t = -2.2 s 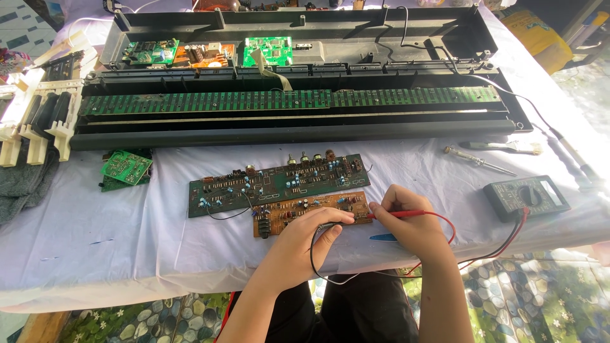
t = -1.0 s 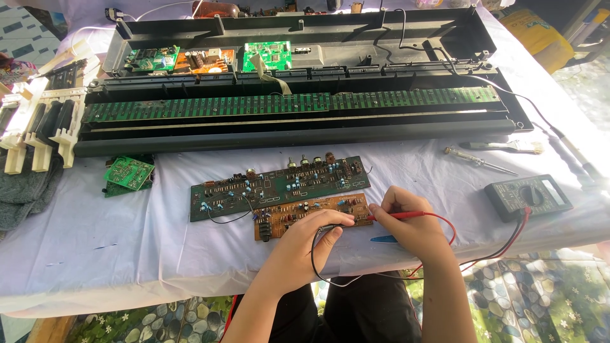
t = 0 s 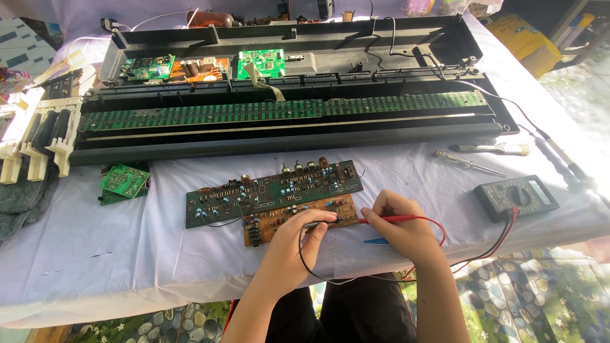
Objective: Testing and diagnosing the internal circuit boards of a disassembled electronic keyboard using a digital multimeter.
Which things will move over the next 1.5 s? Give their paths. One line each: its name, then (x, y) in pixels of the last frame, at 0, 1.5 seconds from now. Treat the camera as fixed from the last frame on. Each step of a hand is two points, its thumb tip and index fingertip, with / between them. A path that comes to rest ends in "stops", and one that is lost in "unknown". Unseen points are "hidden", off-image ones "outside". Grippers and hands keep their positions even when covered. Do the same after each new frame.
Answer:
red multimeter probe: (383, 219) (345, 168)
black multimeter probe: (322, 223) (310, 213)
left hand: (325, 223)/(336, 219) (319, 206)/(328, 208)
right hand: (364, 213)/(379, 223) (320, 169)/(335, 181)

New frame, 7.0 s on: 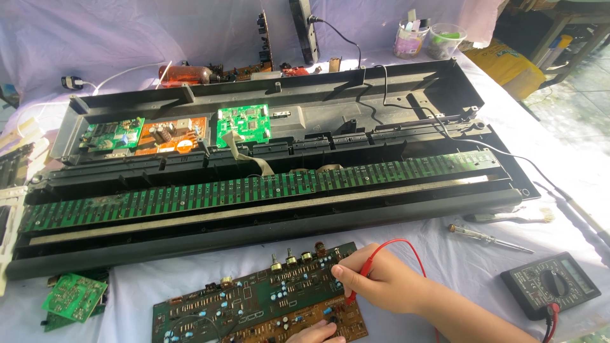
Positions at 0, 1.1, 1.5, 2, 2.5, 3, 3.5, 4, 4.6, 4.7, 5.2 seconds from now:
red multimeter probe: (362, 272) (357, 290) (356, 290) (359, 290) (357, 288) (356, 294) (357, 290) (355, 287) stops
black multimeter probe: (329, 326) (333, 340) (334, 342) (334, 342) (334, 339) (334, 339) outside outside outside stops
left hand: outside/(347, 332) outside/(356, 337) outside/(357, 338) outside/(358, 341) outside outside outside outside/(329, 332) (311, 339)/(320, 326) stops
right hand: (333, 270)/(354, 298) (330, 287)/(361, 293) (330, 289)/(361, 294) (334, 284)/(362, 294) (332, 277)/(355, 295) (330, 287)/(359, 294) (330, 284)/(360, 292) (329, 284)/(341, 302) (327, 284)/(348, 300) (327, 283)/(348, 301) (327, 281)/(337, 304)

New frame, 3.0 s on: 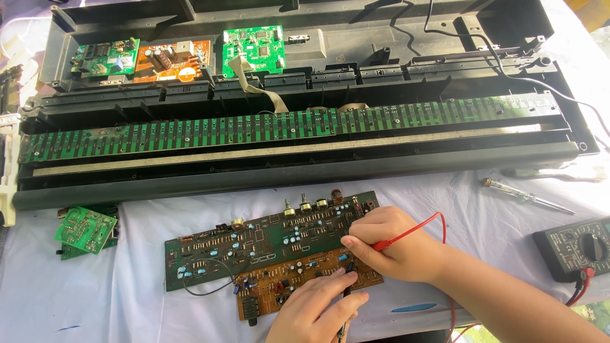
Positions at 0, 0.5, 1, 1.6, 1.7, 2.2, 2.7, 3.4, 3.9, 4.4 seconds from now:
black multimeter probe: (347, 290) (339, 301) (319, 312) (315, 301) stops
left hand: (359, 315)/(364, 294) (346, 305)/(354, 295) (330, 299)/(343, 283) (324, 289)/(333, 276) stops
right hand: (346, 239)/(377, 248) (347, 237)/(379, 247) (345, 237)/(356, 255) (344, 236)/(364, 252) (343, 235)/(364, 253) (344, 233)/(352, 255) (352, 230)/(362, 255) (342, 234)/(373, 249) (342, 242)/(373, 251) (340, 251)/(372, 257)

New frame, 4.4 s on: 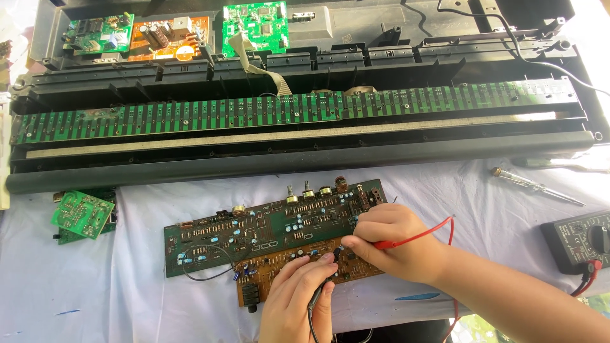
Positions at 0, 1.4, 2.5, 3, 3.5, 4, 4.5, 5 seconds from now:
red multimeter probe: (376, 246) (378, 231) (382, 228) (384, 228) (382, 228) (384, 240) (387, 240) (375, 243)
black multimeter probe: (318, 291) (319, 290) (325, 295) (327, 297) (326, 299) (324, 296) (322, 297) (329, 303)
left hand: (327, 281)/(336, 266) (326, 282)/(335, 264) (335, 284)/(345, 273) (335, 285)/(345, 274) (335, 285)/(345, 274) (334, 287)/(342, 270) (332, 290)/(342, 271) (341, 293)/(351, 276)
right hand: (345, 239)/(378, 246) (353, 218)/(382, 238) (355, 213)/(385, 233) (358, 212)/(389, 233) (354, 215)/(385, 233) (353, 235)/(383, 245) (360, 232)/(378, 251) (348, 235)/(378, 246)

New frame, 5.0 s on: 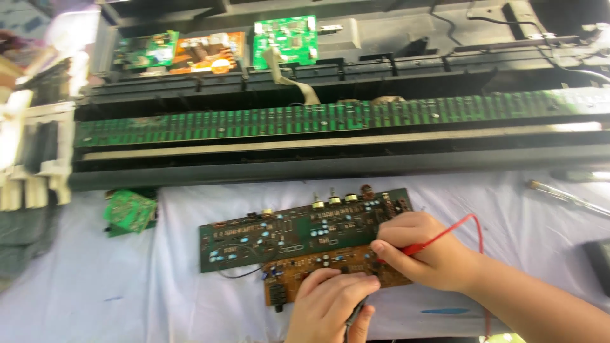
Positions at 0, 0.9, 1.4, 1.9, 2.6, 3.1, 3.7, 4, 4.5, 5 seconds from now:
black multimeter probe: (356, 310) (350, 310) (350, 307) (352, 301) (357, 300) (356, 301) (355, 299) (355, 307) (365, 309) (367, 303)
left hand: (368, 300)/(377, 284) (358, 306)/(364, 290) (358, 301)/(364, 284) (359, 299)/(364, 282) (367, 294)/(371, 276) (367, 296)/(370, 279) (367, 294)/(371, 276) (365, 301)/(371, 284) (378, 302)/(382, 297) (380, 304)/(382, 297)
right hand: (375, 243)/(406, 256) (360, 260)/(396, 259) (362, 249)/(399, 252) (364, 248)/(401, 249) (365, 247)/(397, 252) (366, 249)/(397, 254) (368, 244)/(403, 249) stops

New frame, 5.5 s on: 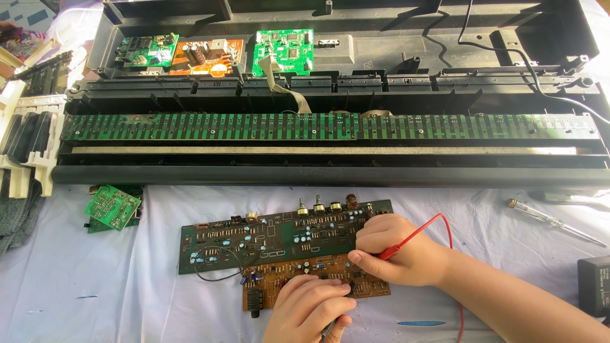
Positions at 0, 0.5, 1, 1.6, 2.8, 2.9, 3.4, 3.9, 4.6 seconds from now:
left hand: (348, 313)/(350, 304) (352, 311)/(355, 298) (345, 306)/(349, 292) (341, 306)/(346, 292) stops

